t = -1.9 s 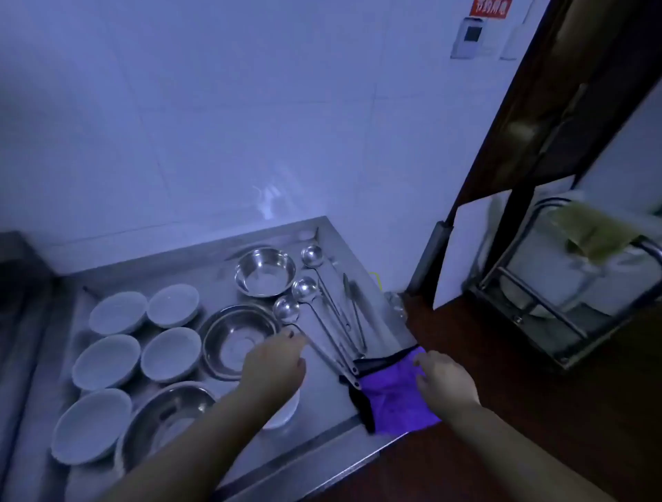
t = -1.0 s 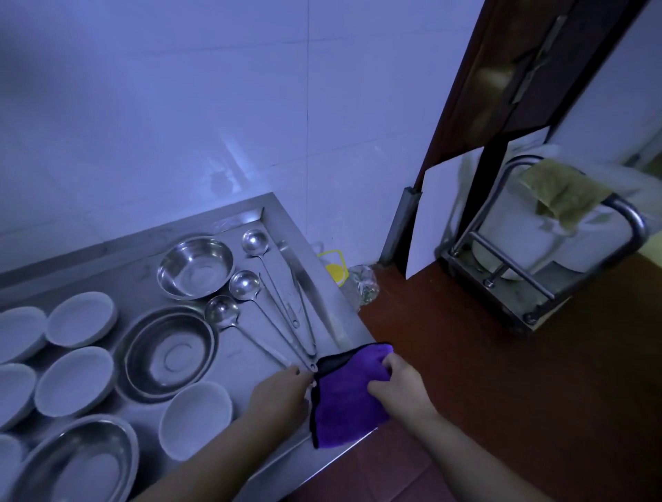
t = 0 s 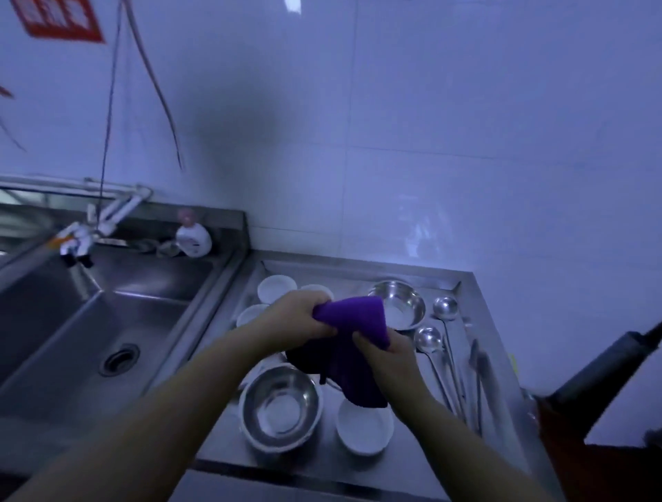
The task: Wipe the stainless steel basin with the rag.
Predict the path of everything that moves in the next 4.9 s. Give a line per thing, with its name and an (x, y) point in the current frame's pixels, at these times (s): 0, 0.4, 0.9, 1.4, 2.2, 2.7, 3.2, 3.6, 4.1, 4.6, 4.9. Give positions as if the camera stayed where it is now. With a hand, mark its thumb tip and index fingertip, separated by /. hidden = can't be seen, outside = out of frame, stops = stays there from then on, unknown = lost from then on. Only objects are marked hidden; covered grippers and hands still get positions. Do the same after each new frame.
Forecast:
purple rag with black trim: (346, 344) (314, 366) (350, 369) (426, 325) (411, 315) (356, 308) (298, 255) (310, 270) (331, 266) (324, 221) (310, 243)
stainless steel basin: (397, 304) (397, 304) (397, 304) (392, 305) (362, 293) (356, 284) (342, 250) (340, 250) (370, 244) (358, 191) (353, 214)
left hand: (334, 330)/(333, 320) (230, 380)/(228, 375) (294, 339)/(299, 338) (375, 315)/(370, 326) (336, 297)/(335, 298) (286, 274)/(262, 285) (262, 248)/(265, 243) (261, 236)/(273, 224) (288, 222)/(305, 203) (283, 214)/(286, 208) (260, 204)/(255, 223)
right hand: (355, 337)/(353, 337) (321, 337)/(319, 343) (369, 341)/(368, 358) (442, 306)/(439, 314) (428, 294)/(426, 302) (382, 282)/(372, 297) (269, 294)/(305, 243) (306, 308)/(301, 292) (308, 304)/(304, 277) (314, 243)/(309, 240) (298, 268)/(294, 262)

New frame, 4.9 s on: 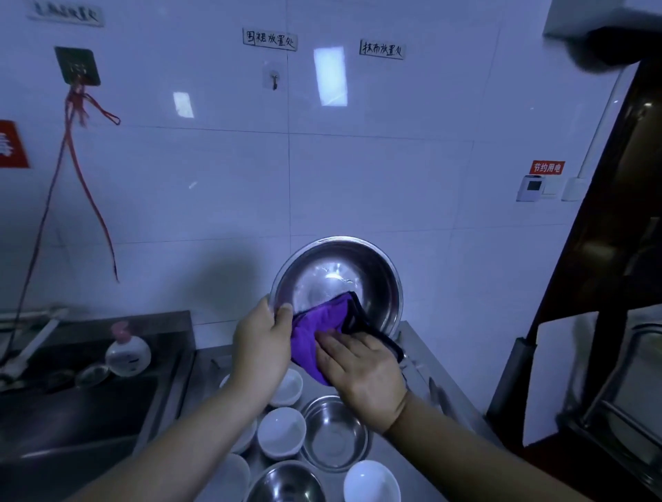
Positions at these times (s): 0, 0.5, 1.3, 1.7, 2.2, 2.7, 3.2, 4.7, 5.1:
purple rag with black trim: (329, 326) (284, 345) (185, 374) (214, 357) (230, 362) (220, 390) (261, 323) (272, 324) (305, 346)
stainless steel basin: (337, 295) (283, 327) (177, 339) (187, 344) (208, 363) (228, 376) (218, 388) (260, 392) (255, 347)
left hand: (282, 304)/(285, 320) (231, 314)/(234, 325) (133, 361)/(148, 347) (145, 341)/(159, 332) (168, 367)/(184, 346) (184, 372)/(204, 351) (176, 385)/(198, 369) (233, 340)/(227, 362) (200, 340)/(209, 351)
right hand: (326, 349)/(318, 345) (279, 379)/(271, 368) (184, 401)/(178, 397) (210, 389)/(204, 380) (231, 397)/(238, 374) (217, 440)/(209, 432) (260, 346)/(254, 347) (283, 337)/(283, 306) (301, 340)/(327, 322)

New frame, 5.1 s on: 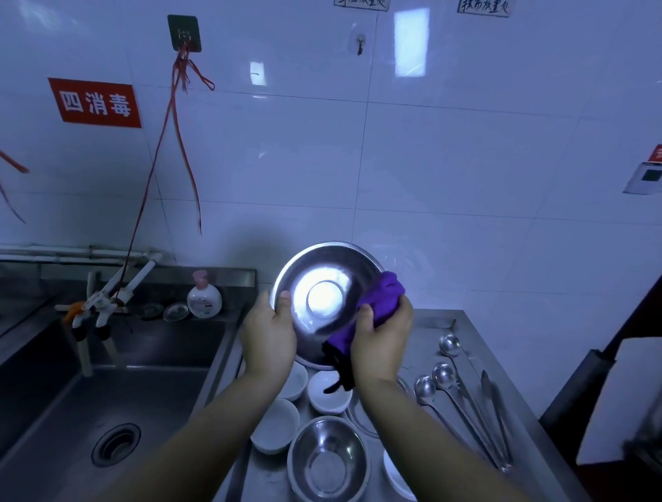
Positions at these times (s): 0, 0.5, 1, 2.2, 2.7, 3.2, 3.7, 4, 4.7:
purple rag with black trim: (370, 313) (373, 328) (350, 328) (358, 319) (321, 319) (345, 336) (301, 334) (311, 343) (367, 359)
stainless steel basin: (328, 304) (329, 319) (316, 361) (311, 334) (310, 349) (307, 349) (305, 354) (303, 336) (318, 365)
left hand: (280, 291)/(285, 302) (314, 384)/(316, 376) (293, 340)/(307, 343) (271, 297)/(289, 307) (275, 312)/(295, 325) (270, 311)/(288, 325) (275, 330)/(305, 334) (277, 328)/(295, 332) (278, 332)/(294, 339)
right hand: (368, 307)/(393, 294) (375, 314)/(378, 305) (349, 312)/(353, 291) (369, 308)/(355, 315) (322, 345)/(318, 324) (358, 346)/(346, 328) (298, 347)/(297, 337) (306, 368)/(297, 351) (372, 338)/(358, 333)

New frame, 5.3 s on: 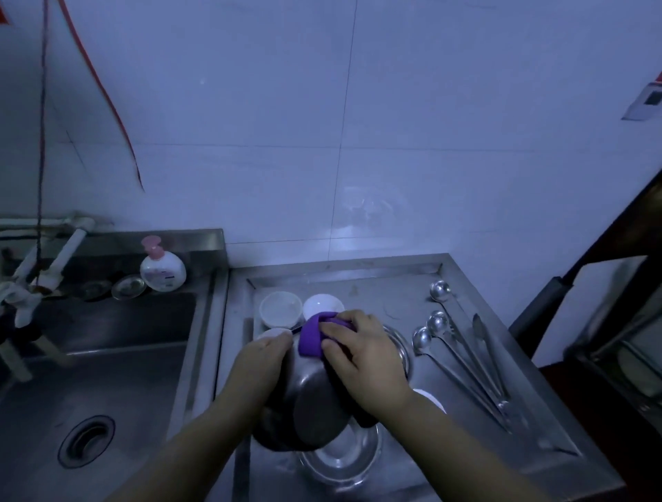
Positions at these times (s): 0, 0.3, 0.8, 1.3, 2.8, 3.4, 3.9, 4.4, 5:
purple rag with black trim: (321, 335) (408, 371) (574, 467) (616, 464) (454, 409) (418, 444) (381, 445) (303, 385) (312, 409)
stainless steel basin: (307, 393) (363, 370) (454, 378) (484, 419) (494, 427) stops
stainless steel basin: (340, 452) (340, 452) (340, 452) (340, 452) (341, 431) (336, 420) (305, 409) (305, 379) (311, 389)
left hand: (286, 330)/(295, 346) (341, 314)/(352, 334) (467, 364)/(456, 366) (515, 486)/(520, 463) (326, 464)/(322, 480) (300, 443)/(295, 459) (259, 420)/(254, 447) (280, 426)/(281, 397) (265, 392)/(282, 398)
right hand: (325, 339)/(317, 331) (410, 333)/(399, 326) (587, 422)/(577, 416) (624, 424)/(617, 418) (445, 369)/(438, 365) (419, 391)/(413, 392) (387, 389)/(383, 388) (309, 399)/(319, 395) (311, 471)/(296, 434)

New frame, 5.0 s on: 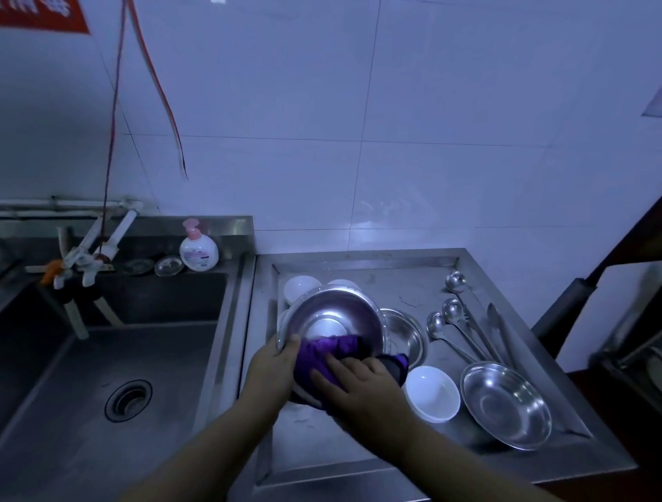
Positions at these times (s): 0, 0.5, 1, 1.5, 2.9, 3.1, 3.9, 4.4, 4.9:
purple rag with black trim: (333, 354) (346, 340) (344, 327) (353, 328) (326, 365) (337, 360) (329, 367) (329, 366) (339, 361)
stainless steel basin: (332, 342) (348, 325) (344, 307) (339, 330) (332, 353) (326, 363) (328, 356) (335, 350) (332, 349)
left hand: (294, 334)/(308, 341) (308, 316)/(323, 325) (316, 329)/(317, 325) (291, 330)/(308, 328) (288, 360)/(305, 354) (283, 362)/(296, 356) (297, 341)/(299, 337) (294, 351)/(306, 350) (300, 338)/(301, 318)
right hand: (331, 403)/(318, 373) (330, 373)/(323, 351) (337, 354)/(322, 336) (368, 345)/(350, 340) (334, 394)/(318, 381) (351, 381)/(332, 374) (336, 392)/(320, 381) (337, 393)/(321, 382) (353, 379)/(335, 374)

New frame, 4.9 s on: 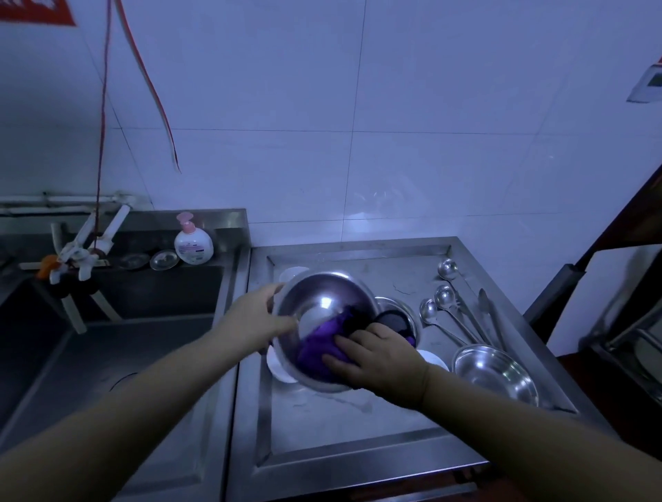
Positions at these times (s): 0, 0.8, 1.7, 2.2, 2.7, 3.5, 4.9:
purple rag with black trim: (331, 342) (339, 343) (372, 313) (329, 322) (356, 312) (333, 291) (443, 366)
stainless steel basin: (324, 329) (324, 336) (317, 336) (331, 319) (324, 328) (315, 319) (414, 333)
left hand: (293, 321)/(294, 302) (288, 329)/(296, 309) (292, 344)/(307, 340) (287, 289)/(319, 306) (290, 292)/(307, 301) (271, 287)/(292, 303) (395, 307)/(412, 317)
right hand: (345, 359)/(328, 354) (352, 362)/(331, 360) (369, 332)/(374, 300) (311, 364)/(302, 339) (361, 292)/(349, 281) (339, 298)/(327, 281) (446, 384)/(432, 368)

